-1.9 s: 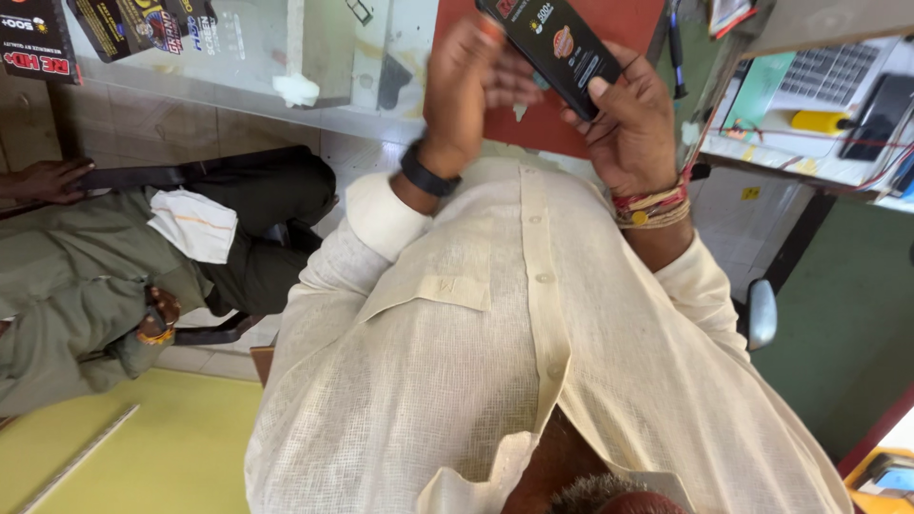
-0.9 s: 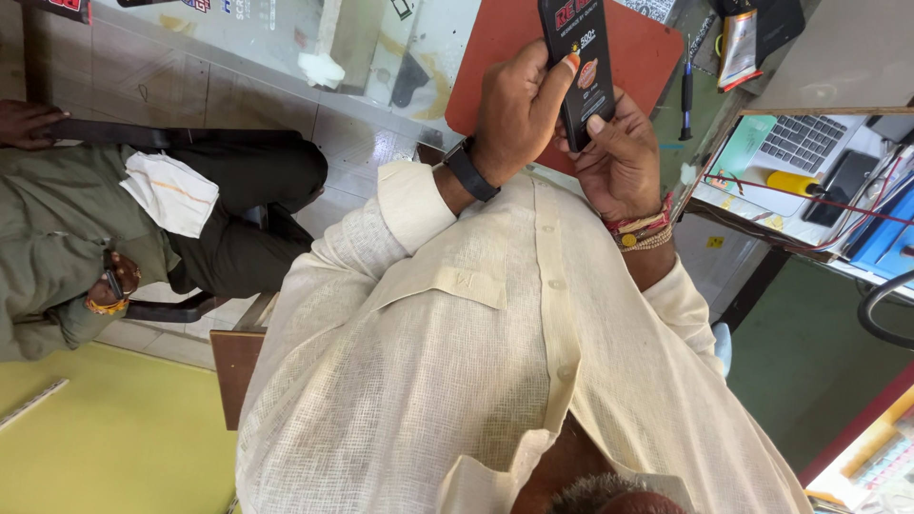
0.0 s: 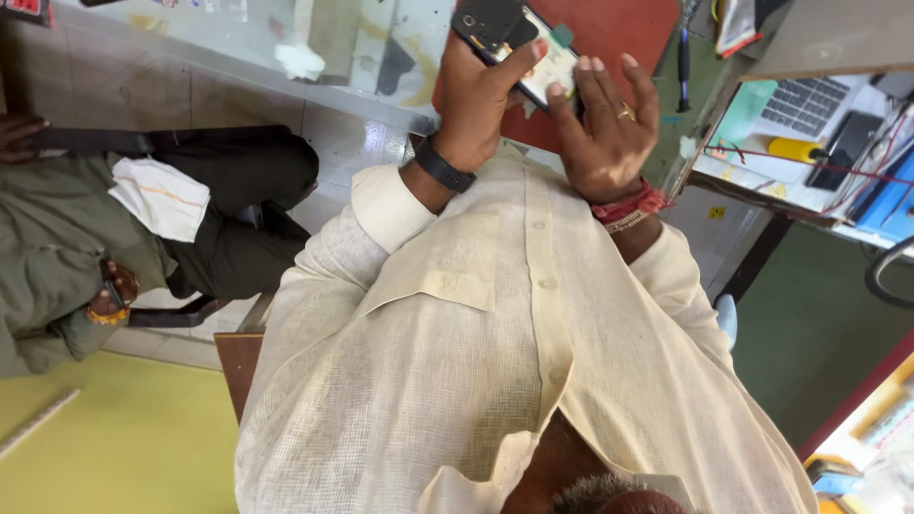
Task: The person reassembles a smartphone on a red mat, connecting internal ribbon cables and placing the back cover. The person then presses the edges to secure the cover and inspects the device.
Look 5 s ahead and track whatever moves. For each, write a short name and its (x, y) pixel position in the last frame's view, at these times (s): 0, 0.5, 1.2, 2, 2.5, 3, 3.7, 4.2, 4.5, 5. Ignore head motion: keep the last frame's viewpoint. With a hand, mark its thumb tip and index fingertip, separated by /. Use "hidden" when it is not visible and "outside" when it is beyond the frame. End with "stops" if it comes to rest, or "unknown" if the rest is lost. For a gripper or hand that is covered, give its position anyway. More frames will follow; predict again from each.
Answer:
black smartphone with exposed battery: (517, 50) (529, 62) (565, 50) (540, 33) (542, 35) (547, 34) (559, 43) (562, 50) (563, 48) (557, 42)
left hand: (532, 45)/(517, 21) (534, 62)/(520, 32) (469, 52)/(450, 66) (552, 39)/(534, 11) (546, 38)/(547, 19) (551, 31)/outside (559, 20)/(564, 4) (561, 26)/(565, 26) (564, 22)/(563, 19) (561, 24)/(563, 7)
right hand: (565, 89)/(558, 81) (576, 91)/(586, 65) (602, 87)/(608, 74) (584, 86)/(585, 73) (584, 57)/(618, 21) (582, 64)/(601, 42) (595, 54)/(599, 39) stops

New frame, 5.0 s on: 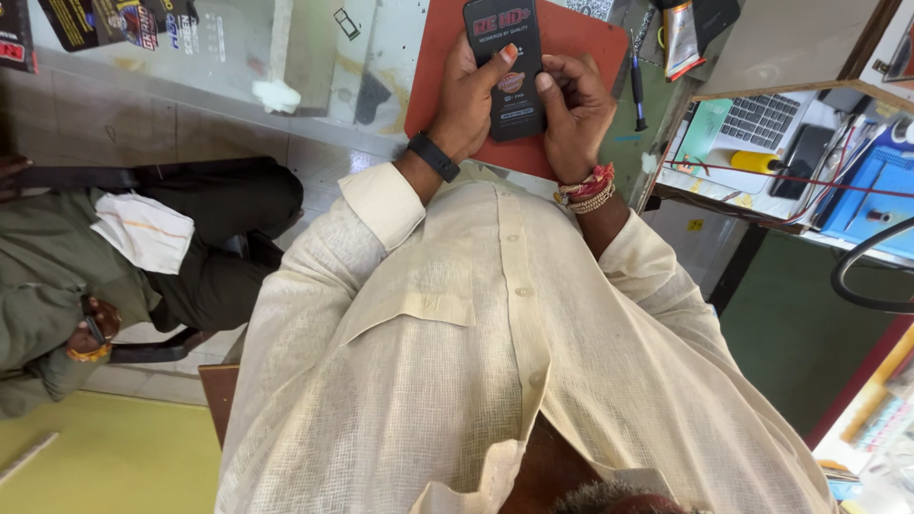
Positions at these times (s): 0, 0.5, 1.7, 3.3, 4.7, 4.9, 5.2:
black smartphone with exposed battery: (507, 64) (510, 67) (511, 70) (526, 70) (518, 70) (517, 70) (507, 71)
left hand: (510, 48)/(510, 32) (509, 48)/(511, 38) (508, 47)/(512, 37) (494, 26)/(500, 40) unknown
right hand: (541, 77)/(544, 61) (541, 77)/(544, 61) (540, 78)/(545, 61) (564, 88)/(597, 31) (575, 100)/(573, 89) (559, 110)/(563, 94) (544, 113)/(554, 97)

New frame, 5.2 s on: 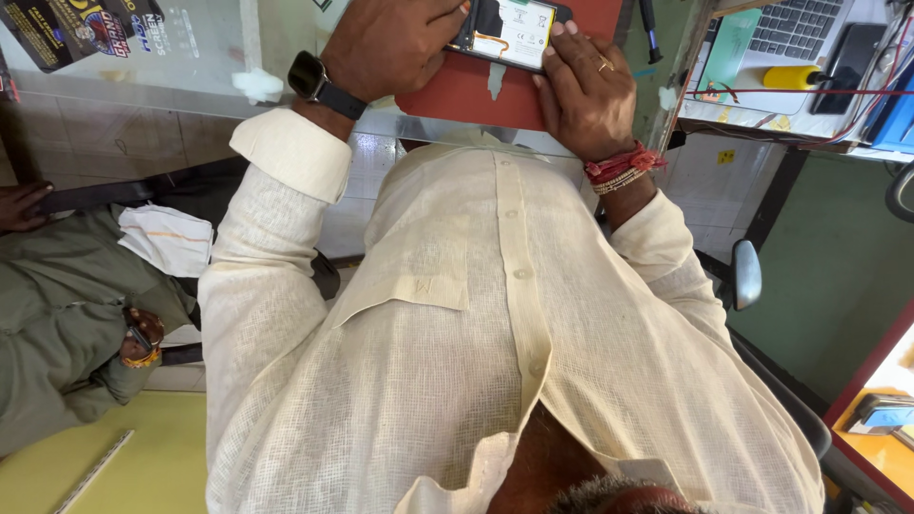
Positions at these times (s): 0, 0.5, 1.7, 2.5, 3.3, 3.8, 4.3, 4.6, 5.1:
black smartphone with exposed battery: (494, 26) (490, 26) (492, 5) (507, 23) (493, 22) (491, 21) (500, 29) (507, 31) (507, 35)
black and blue precision screwdriver: (647, 20) (647, 20) (648, 16) outside hidden hidden hidden outside hidden
left hand: (440, 39)/(456, 16) (452, 41)/(452, 13) (515, 135)/(537, 46) (534, 129)/(553, 55) (523, 90)/(544, 57) (520, 91)/(540, 58) (528, 86)/(546, 57) (531, 120)/(556, 54) (540, 136)/(560, 40)
right hand: (538, 69)/(548, 51) (537, 73)/(542, 57) (647, 44)/(662, 45) outside outside outside unknown

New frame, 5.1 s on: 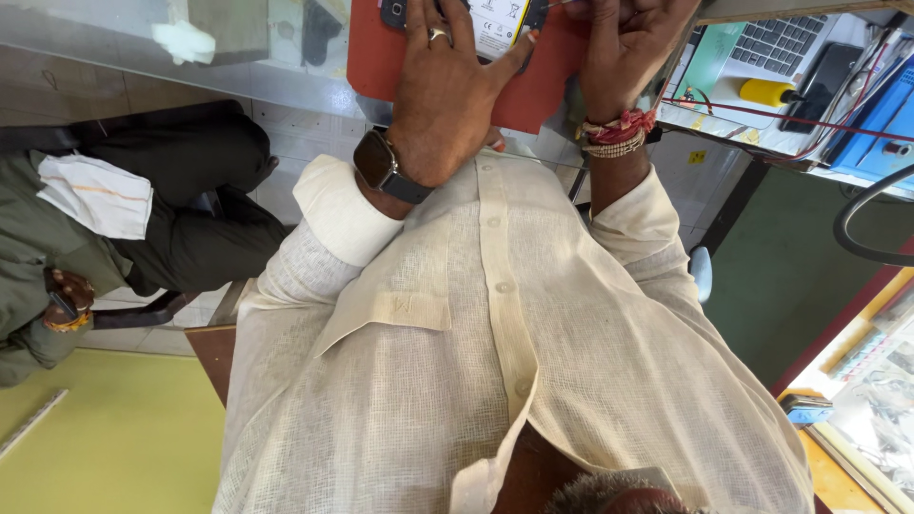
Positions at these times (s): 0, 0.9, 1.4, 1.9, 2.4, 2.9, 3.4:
left hand: (504, 130)/(528, 29) (502, 117)/(523, 25) (497, 103)/(521, 26) (493, 98)/(519, 17) (487, 93)/(514, 15) (487, 98)/(516, 17) (476, 93)/(519, 28)
right hand: outside outside outside outside (555, 0)/outside outside outside

